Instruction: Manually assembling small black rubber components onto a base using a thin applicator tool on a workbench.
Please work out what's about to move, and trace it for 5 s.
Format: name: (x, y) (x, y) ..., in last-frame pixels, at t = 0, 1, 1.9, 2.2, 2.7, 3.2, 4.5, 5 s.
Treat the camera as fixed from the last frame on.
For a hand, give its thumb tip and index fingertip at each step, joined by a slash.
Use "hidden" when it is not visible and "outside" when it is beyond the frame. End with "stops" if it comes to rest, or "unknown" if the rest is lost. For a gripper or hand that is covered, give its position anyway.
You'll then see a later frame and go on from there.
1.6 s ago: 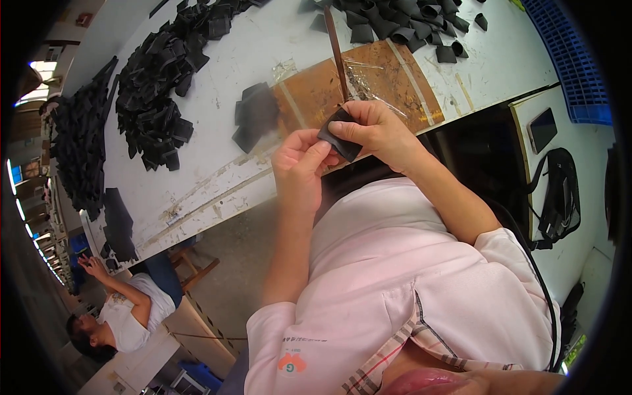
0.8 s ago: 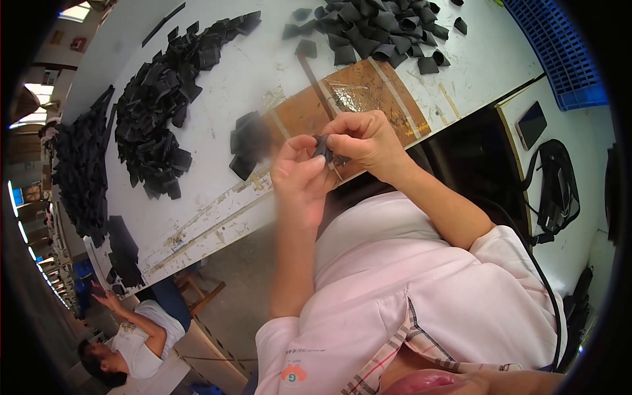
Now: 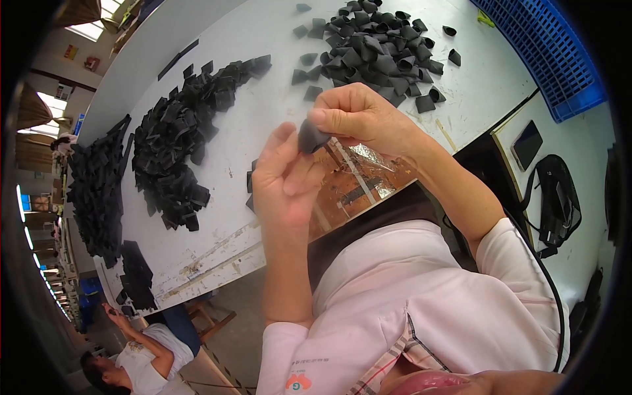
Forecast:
small black rubber sleeve: hidden hidden (258, 202) (281, 208) (312, 194) (310, 194) (311, 136) (325, 133)
left hand: (288, 138)/(291, 122) (269, 136)/(279, 135) (247, 210)/(242, 206) (262, 212)/(262, 208) (295, 200)/(298, 199) (317, 202)/(315, 199) (288, 140)/(297, 131) (314, 133)/(304, 107)
right hand: (314, 113)/(325, 138) (323, 141)/(327, 132) (351, 167)/(351, 183) (305, 218)/(308, 201) (332, 198)/(325, 189) (321, 210)/(324, 194) (310, 112)/(325, 134) (332, 127)/(337, 108)

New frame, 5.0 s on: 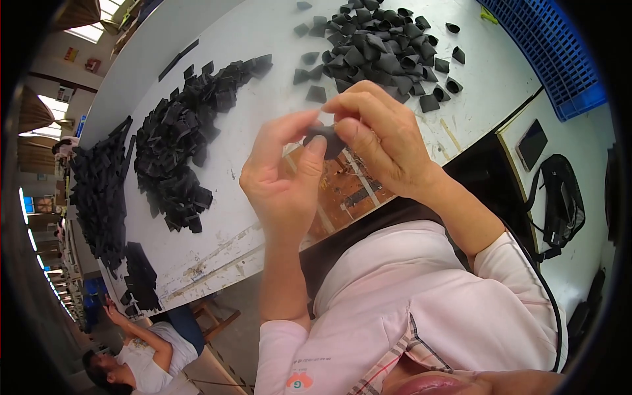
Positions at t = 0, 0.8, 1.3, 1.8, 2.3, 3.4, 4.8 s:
small black rubber sleeve: (326, 139) (302, 143) hidden hidden hidden hidden hidden
small black rubber sleeve: hidden hidden hidden (269, 185) (306, 193) (316, 189) (313, 145)
left hand: (314, 139)/(303, 113) (282, 153)/(280, 142) (261, 167)/(255, 162) (263, 183)/(258, 182) (291, 198)/(285, 189) (307, 202)/(301, 199) (297, 143)/(298, 118)
right hand: (333, 133)/(337, 113) (335, 153)/(331, 140) (378, 48)/(363, 72) (337, 186)/(340, 202) (316, 202)/(311, 190) (333, 194)/(330, 189) (307, 120)/(327, 132)

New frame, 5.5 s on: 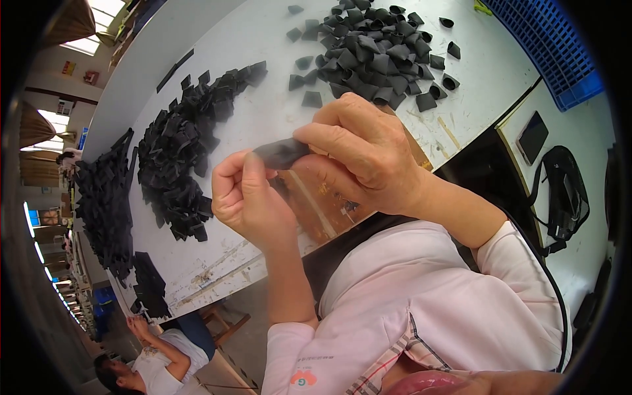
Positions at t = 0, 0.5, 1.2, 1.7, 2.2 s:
small black rubber sleeve: (280, 154) (292, 154) (303, 150) (327, 138) (325, 181)
left hand: (254, 155)/(252, 156) (270, 159)/(264, 153) (299, 149)/(294, 143) (306, 177)/(288, 161) (324, 190)/(318, 193)
right hand: (310, 161)/(307, 133) (317, 152)/(317, 141) (319, 150)/(315, 144) (350, 142)/(349, 160) (336, 200)/(345, 186)

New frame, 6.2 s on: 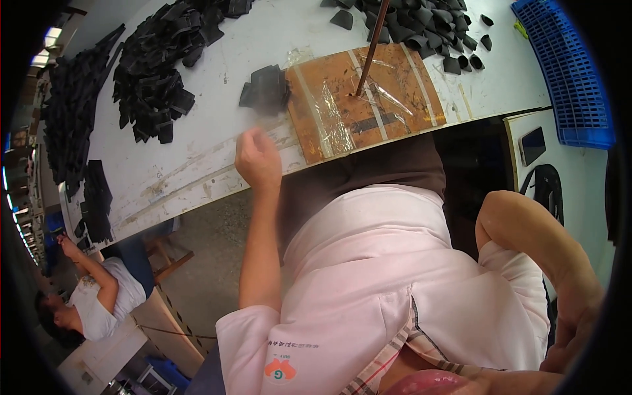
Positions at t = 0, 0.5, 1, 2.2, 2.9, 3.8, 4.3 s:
small black rubber sleeve: (250, 96) (250, 96) (247, 89) (360, 94) (354, 93) (377, 27) (343, 5)
left hand: (263, 134)/(260, 133) (259, 110)/(251, 105) (263, 78)/(256, 79) (356, 112)/(352, 112) (338, 94)/(334, 83) (357, 14)/outside (303, 3)/(308, 4)

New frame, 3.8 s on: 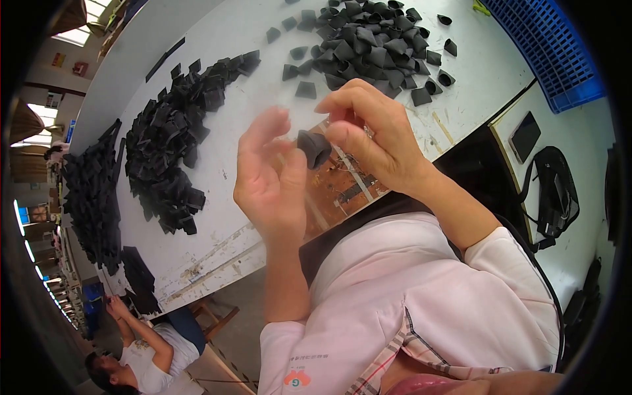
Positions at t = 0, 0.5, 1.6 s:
small black rubber sleeve: (313, 148) (276, 146) (303, 139)
left hand: (293, 142)/(273, 114) (246, 154)/(250, 151) (306, 151)/(310, 151)
right hand: (318, 133)/(325, 120) (300, 157)/(304, 132) (321, 135)/(319, 129)

